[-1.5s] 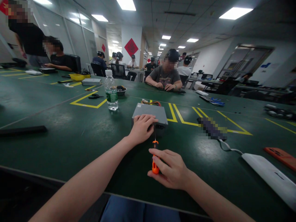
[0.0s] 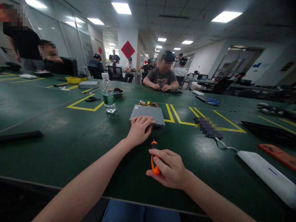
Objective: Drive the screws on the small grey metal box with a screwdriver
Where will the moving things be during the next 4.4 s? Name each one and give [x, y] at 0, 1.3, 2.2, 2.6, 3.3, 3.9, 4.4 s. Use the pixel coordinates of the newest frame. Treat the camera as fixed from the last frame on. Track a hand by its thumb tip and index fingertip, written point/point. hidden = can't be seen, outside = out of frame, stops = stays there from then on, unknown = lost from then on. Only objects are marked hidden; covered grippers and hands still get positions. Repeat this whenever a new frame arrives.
orange and black screwdriver: [154, 152] [151, 151] [150, 152] [151, 151] [151, 152] [153, 152] [165, 154]
right hand: [148, 174]/[151, 163] [149, 174]/[145, 160] [146, 175]/[144, 160] [149, 177]/[146, 160] [147, 175]/[146, 161] [148, 174]/[148, 162] [162, 174]/[157, 161]

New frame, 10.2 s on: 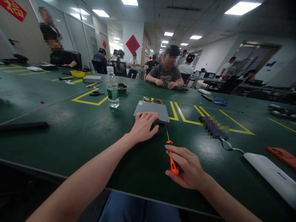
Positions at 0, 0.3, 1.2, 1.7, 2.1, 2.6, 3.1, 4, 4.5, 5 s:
orange and black screwdriver: [171, 151] [171, 151] [171, 151] [170, 150] [168, 151] [172, 150] [170, 151] [164, 150] [165, 150] [161, 149]
right hand: [168, 171]/[168, 157] [167, 171]/[167, 157] [167, 171]/[166, 157] [168, 171]/[165, 156] [164, 175]/[161, 158] [166, 169]/[167, 155] [164, 169]/[165, 156] [163, 169]/[160, 155] [165, 167]/[161, 153] [161, 172]/[153, 158]

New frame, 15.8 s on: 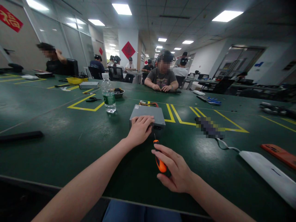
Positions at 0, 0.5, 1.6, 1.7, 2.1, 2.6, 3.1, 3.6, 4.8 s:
orange and black screwdriver: [158, 150] [155, 152] [155, 152] [155, 152] [169, 154] [176, 151] [172, 150] [168, 152] [167, 153]
right hand: [160, 175]/[156, 154] [155, 176]/[153, 159] [154, 176]/[151, 159] [155, 176]/[153, 159] [171, 173]/[165, 157] [180, 166]/[173, 155] [176, 170]/[168, 154] [168, 174]/[165, 160] [170, 175]/[163, 160]

